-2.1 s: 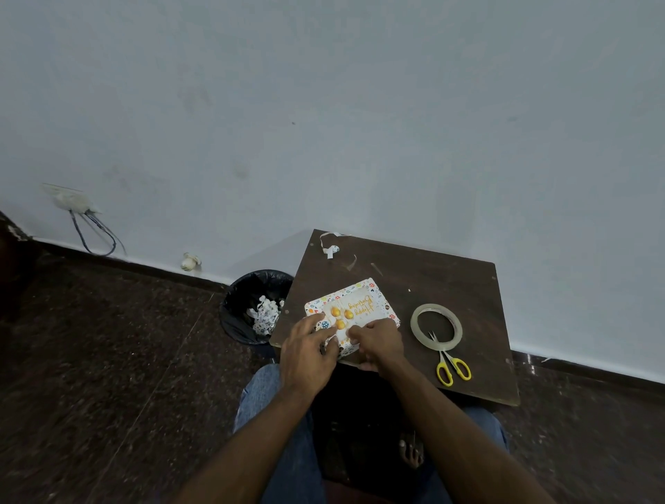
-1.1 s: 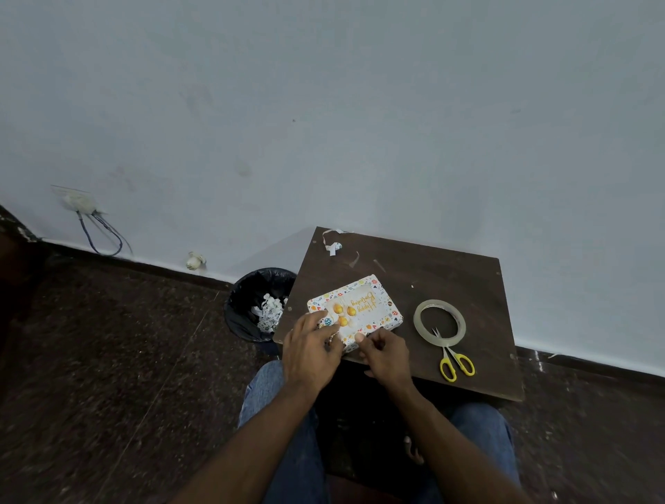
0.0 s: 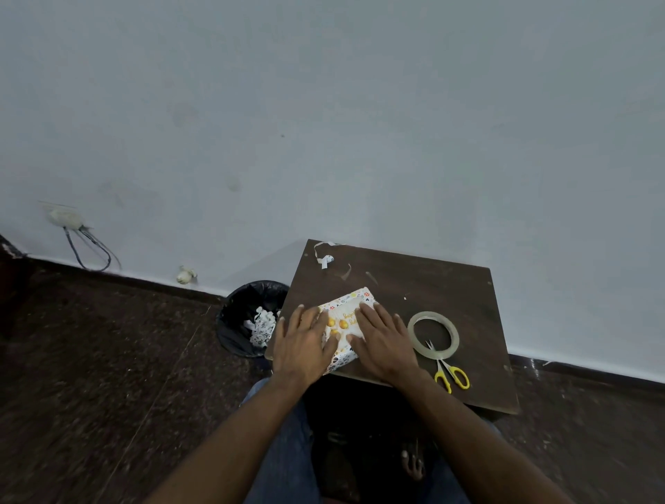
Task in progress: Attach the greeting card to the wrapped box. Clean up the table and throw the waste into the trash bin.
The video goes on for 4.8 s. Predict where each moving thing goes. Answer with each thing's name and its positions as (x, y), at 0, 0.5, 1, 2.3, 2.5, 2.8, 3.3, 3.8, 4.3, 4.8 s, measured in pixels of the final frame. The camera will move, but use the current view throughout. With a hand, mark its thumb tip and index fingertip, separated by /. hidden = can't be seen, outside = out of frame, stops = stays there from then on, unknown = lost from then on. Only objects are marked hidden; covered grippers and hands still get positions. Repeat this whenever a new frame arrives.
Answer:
wrapped gift box with birthday card: (344, 325) (344, 325) (348, 327) (359, 341) (358, 313) (406, 268) (422, 260) stops
roll of clear tape: (433, 335) (433, 335) (433, 335) (433, 335) (433, 335) (433, 335) (433, 335) (433, 335) (433, 335) (403, 364)
yellow-handled scissors: (445, 369) (445, 369) (445, 369) (445, 369) (445, 369) (445, 369) (445, 369) (445, 369) (441, 371) (428, 378)
left hand: (335, 329)/(325, 308) (335, 330)/(326, 311) (337, 334)/(326, 313) (337, 350)/(323, 323) (327, 326)/(319, 316) (377, 274)/(374, 267) (398, 266)/(392, 262) (388, 279)/(383, 267) (419, 356)/(419, 349) (398, 394)/(398, 391)
right hand: (352, 332)/(356, 307) (344, 324)/(351, 297) (365, 344)/(368, 319) (369, 365)/(397, 344) (383, 328)/(395, 302) (432, 275)/(429, 265) (440, 260)/(453, 251) (454, 269)/(464, 262) (431, 378)/(458, 368) (410, 379)/(441, 372)

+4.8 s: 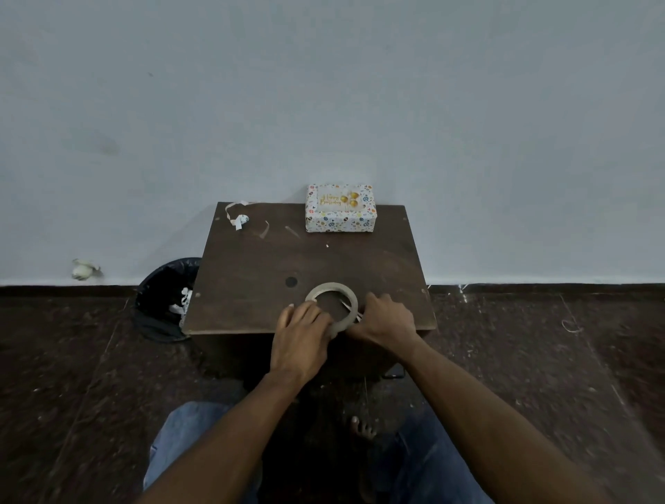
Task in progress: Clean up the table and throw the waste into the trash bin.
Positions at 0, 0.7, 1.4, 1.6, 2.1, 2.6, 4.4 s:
roll of clear tape: (331, 308) (320, 322) (342, 347) (342, 354) (366, 370) (361, 341) (360, 334)
yellow-handled scissors: (356, 315) (435, 319) (415, 408) (414, 399) (398, 378) (376, 347) (316, 334)
dark wooden cabinet door: (306, 356) (309, 362) (316, 412) (318, 414) (309, 404) (307, 401) (302, 426)
left hand: (329, 337)/(328, 333) (317, 347)/(315, 343) (326, 383)/(330, 370) (327, 384)/(332, 372) (337, 381)/(337, 362) (341, 391)/(331, 382) (330, 423)/(318, 414)
right hand: (338, 319)/(368, 308) (423, 334)/(425, 325) (398, 409)/(405, 420) (390, 395)/(391, 407) (382, 373)/(385, 373) (374, 325)/(363, 334) (328, 347)/(322, 337)

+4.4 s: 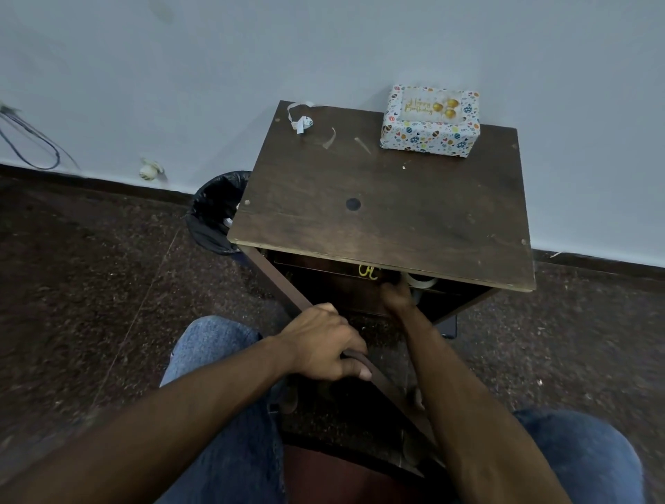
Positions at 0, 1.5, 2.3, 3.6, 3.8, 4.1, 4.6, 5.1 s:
dark wooden cabinet door: (341, 364) (360, 296) hidden hidden hidden hidden hidden hidden
left hand: (374, 369)/(360, 356) (350, 266)/(358, 222) (358, 149)/(361, 129) (332, 166)/(335, 158) (333, 166)/(336, 158) (326, 159)/(334, 154) (356, 130)/(352, 124) (356, 134)/(355, 140)
right hand: (381, 289)/(375, 276) (402, 253)/(419, 239) (408, 165)/(407, 166) (358, 152)/(361, 147) (363, 142)/(364, 137) (366, 139)/(366, 143) (375, 160)/(374, 164) (377, 163)/(374, 165)

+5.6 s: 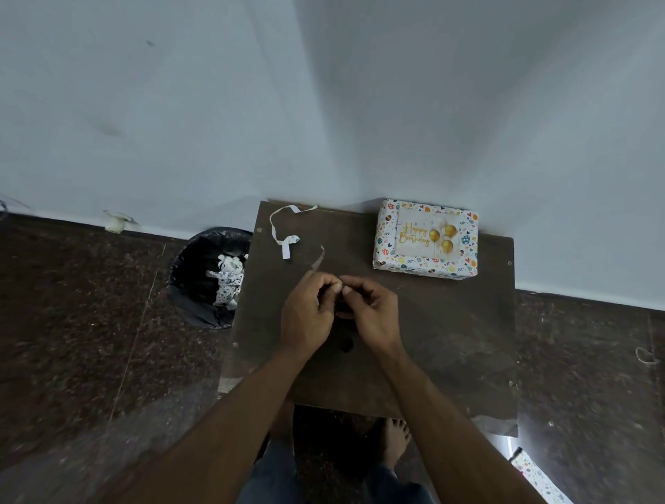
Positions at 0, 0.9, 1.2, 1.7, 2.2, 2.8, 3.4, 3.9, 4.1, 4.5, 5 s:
curled white paper strip: (285, 233) (285, 233) (285, 233) (285, 233) (282, 247) (253, 268) (219, 264) (210, 259) (204, 262) (197, 265) (201, 272)
curved clear tape scrap: (318, 259) (289, 275) (295, 283) (267, 277) (257, 268) hidden hidden hidden hidden hidden hidden
left hand: (333, 287)/(338, 289) (283, 274)/(285, 276) (284, 283)/(297, 282) (257, 281)/(262, 281) (250, 274)/(253, 270) (242, 277)/(244, 272) (217, 274)/(219, 276) (200, 263)/(184, 250) (193, 265)/(191, 246) (186, 260)/(190, 257) (196, 270)/(200, 270)
right hand: (345, 290)/(339, 279) (313, 270)/(310, 273) (296, 283)/(294, 285) (285, 254)/(291, 233) (281, 258)/(279, 257) (250, 288)/(231, 275) (217, 269)/(219, 237) (211, 262)/(203, 262) (207, 265)/(199, 264) (191, 259)/(177, 265) (226, 263)/(221, 261)

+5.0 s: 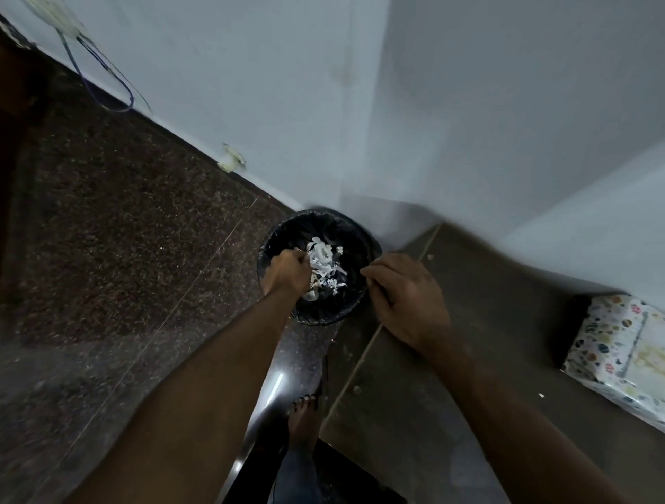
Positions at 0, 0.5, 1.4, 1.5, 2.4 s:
curled white paper strip: (310, 259) (318, 250) (326, 251) (329, 251) (345, 286)
left hand: (307, 256)/(308, 254) (308, 253)/(317, 243) (325, 253)/(321, 253) (329, 250)/(325, 251) (319, 270)/(332, 263)
right hand: (373, 278)/(365, 273) (387, 274)/(380, 270) (404, 292)/(399, 284) stops

